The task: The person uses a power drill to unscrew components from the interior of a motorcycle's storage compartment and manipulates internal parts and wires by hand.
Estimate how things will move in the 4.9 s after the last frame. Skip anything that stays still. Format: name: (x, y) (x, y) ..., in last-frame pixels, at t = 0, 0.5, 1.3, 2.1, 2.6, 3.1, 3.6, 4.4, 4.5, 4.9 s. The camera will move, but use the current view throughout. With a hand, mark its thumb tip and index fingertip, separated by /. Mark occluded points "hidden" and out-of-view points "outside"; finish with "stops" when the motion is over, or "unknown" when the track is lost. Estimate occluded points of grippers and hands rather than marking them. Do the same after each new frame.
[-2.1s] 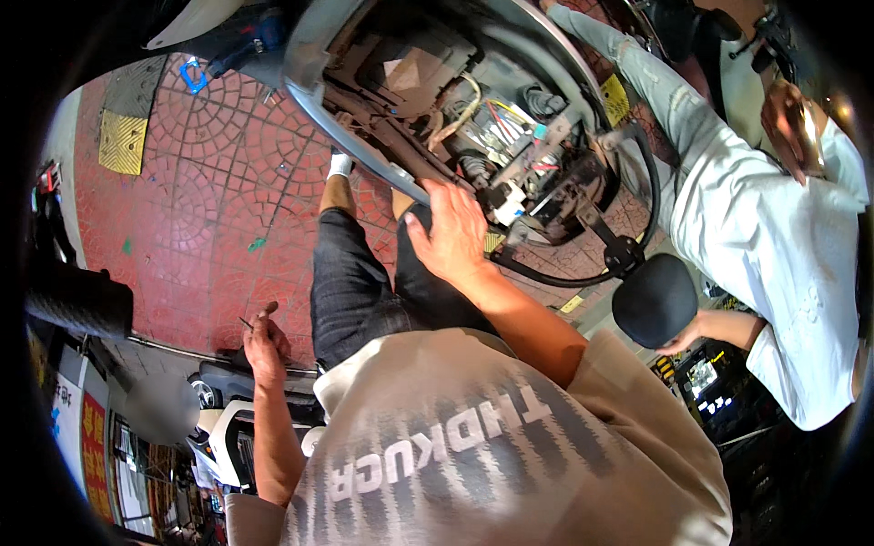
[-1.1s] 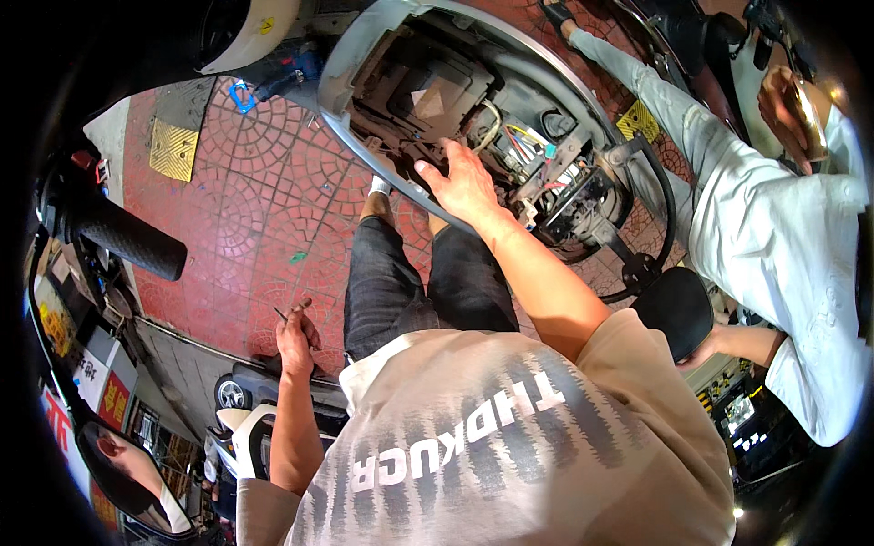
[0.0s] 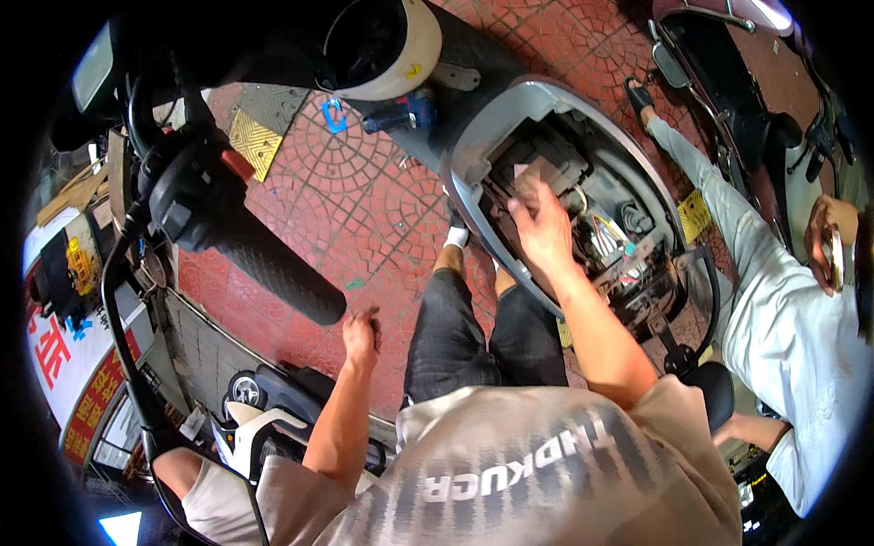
blue cordless power drill: (406, 112) (392, 96) (424, 265) (607, 462) (608, 473) (618, 462) (618, 468) (616, 455) (618, 455) (621, 464)
long metal screwdriver bit: (350, 315) (353, 284) (364, 219) (530, 381) (529, 399) (571, 389) (578, 415) (579, 422) (579, 422) (588, 436)
left hand: (369, 307)/(377, 306) (404, 104)/(390, 103) (381, 216)/(388, 223) (537, 378)/(555, 377) (541, 391)/(563, 394) (570, 403)/(576, 399) (567, 433)/(573, 427) (572, 439)/(566, 430) (575, 441)/(571, 429) (579, 454)/(577, 444)
right hand: (514, 205)/(528, 183) (494, 281)/(516, 245) (495, 287)/(517, 251) (546, 416)/(569, 401) (555, 428)/(571, 410) (582, 434)/(584, 407) (587, 447)/(593, 417) (590, 438)/(591, 415) (591, 438)/(593, 417) (593, 449)/(598, 416)

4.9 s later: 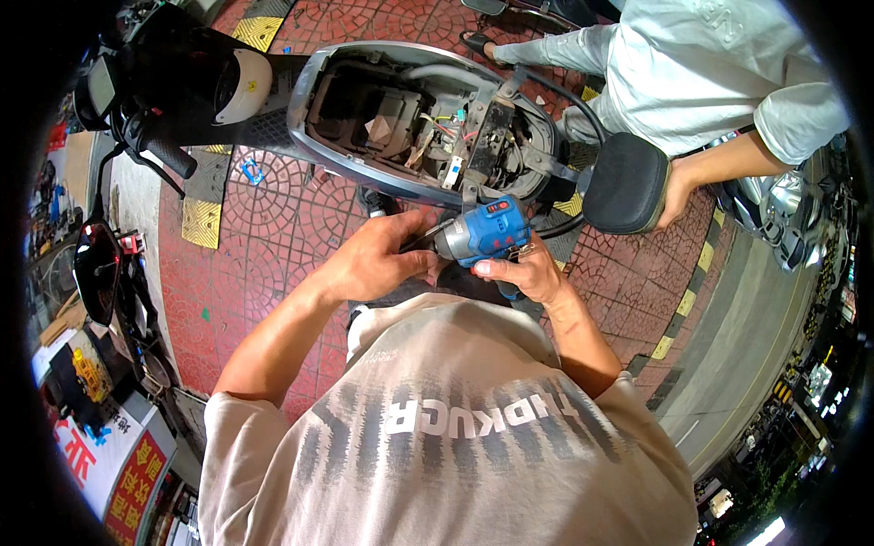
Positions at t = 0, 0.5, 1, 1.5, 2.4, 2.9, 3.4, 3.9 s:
blue cordless power drill: (485, 232) (508, 225) (534, 233) (501, 238) (479, 240) (494, 233) (501, 237) (505, 235)
long metal screwdriver bit: (436, 229) (446, 214) (406, 195) (412, 199) (423, 200) (435, 198) (440, 201) (448, 200)
left hand: (440, 258)/(436, 251) (453, 240)/(449, 234) (404, 171)/(425, 189) (379, 160)/(402, 179) (414, 177)/(423, 201) (425, 179)/(446, 198) (432, 181)/(452, 195) (441, 181)/(457, 193)
right hand: (485, 269)/(471, 232) (501, 256)/(495, 229) (512, 263)/(518, 239) (482, 263)/(489, 240) (465, 263)/(484, 231) (477, 261)/(485, 231) (484, 263)/(498, 232) (487, 261)/(497, 230)

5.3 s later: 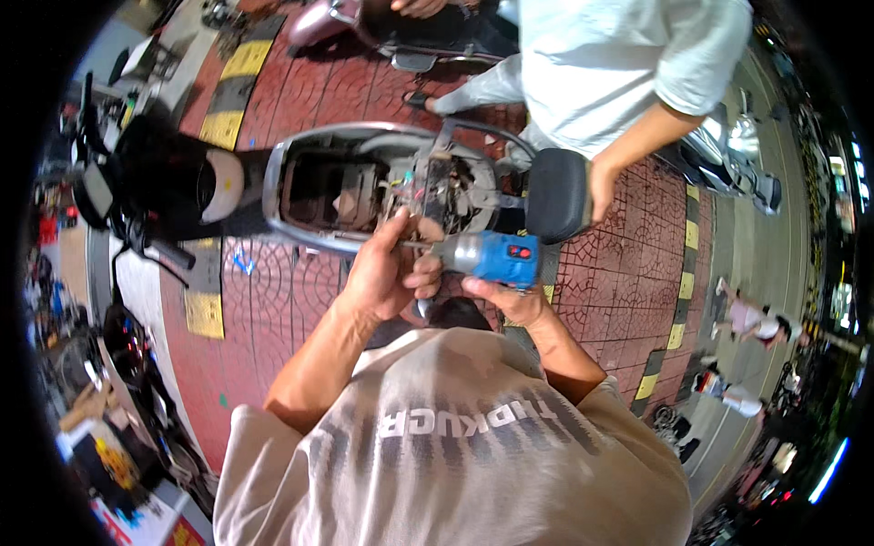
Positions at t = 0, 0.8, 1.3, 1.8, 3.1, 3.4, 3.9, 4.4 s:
blue cordless power drill: (496, 257) (509, 256) (507, 256) (508, 262) (499, 275) (496, 273) (496, 275) (506, 273)
long metal screwdriver bit: (414, 244) (379, 241) (382, 250) (388, 259) (399, 268) (383, 268) (390, 270) (404, 259)
left hand: (399, 210)/(429, 237) (373, 198)/(447, 233) (366, 207)/(439, 240) (409, 229)/(448, 242) (397, 234)/(434, 261) (407, 234)/(426, 261) (391, 233)/(432, 260) (366, 228)/(408, 248)
right hand: (466, 286)/(466, 255) (479, 283)/(473, 259) (478, 283)/(474, 260) (481, 291)/(474, 267) (471, 303)/(469, 275) (466, 303)/(465, 276) (463, 301)/(463, 275) (475, 297)/(473, 275)

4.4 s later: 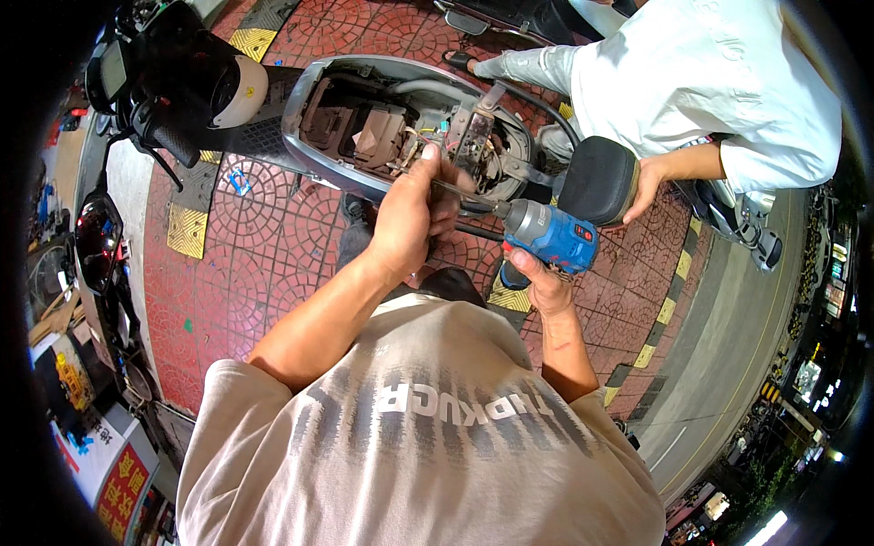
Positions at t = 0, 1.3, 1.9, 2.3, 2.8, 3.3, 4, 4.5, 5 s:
blue cordless power drill: (552, 236) (484, 212) (466, 208) (466, 213) (466, 213) (486, 216) (300, 165) (261, 210) (262, 145)
long metal screwdriver bit: (453, 191) (448, 206) hidden hidden hidden (443, 195) (311, 178) (243, 175) hidden
left hand: (426, 145)/(462, 180) (458, 192)/(455, 208) (455, 197)/(456, 211) (455, 196)/(467, 211) (455, 195)/(463, 211) (463, 195)/(468, 211) (281, 160)/(304, 173) (246, 211)/(262, 217) (253, 152)/(264, 144)
right hand: (516, 251)/(515, 229) (474, 241)/(488, 236) (484, 228)/(488, 209) (476, 236)/(485, 220) (475, 235)/(484, 221) (485, 247)/(490, 228) (337, 189)/(323, 143) (302, 176)/(294, 155) (472, 128)/(489, 92)

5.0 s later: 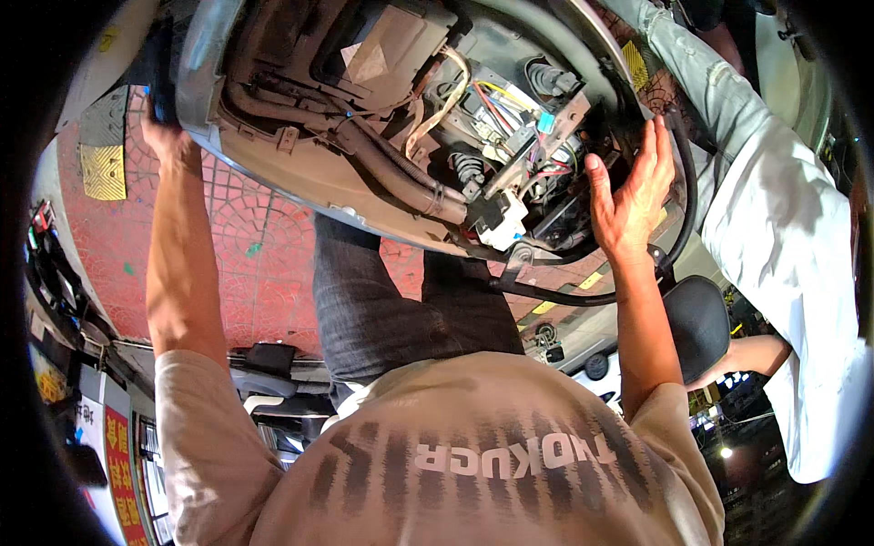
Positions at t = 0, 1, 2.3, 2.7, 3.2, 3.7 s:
blue cordless power drill: (162, 75) (146, 82) hidden hidden hidden hidden
left hand: (149, 96)/(168, 71) (155, 121)/(183, 118) (212, 61)/(195, 85) stops
right hand: (592, 156)/(653, 120) (542, 212)/(555, 169) (503, 243)/(525, 191) (502, 232)/(513, 178) (494, 239)/(536, 197) (490, 240)/(530, 208)

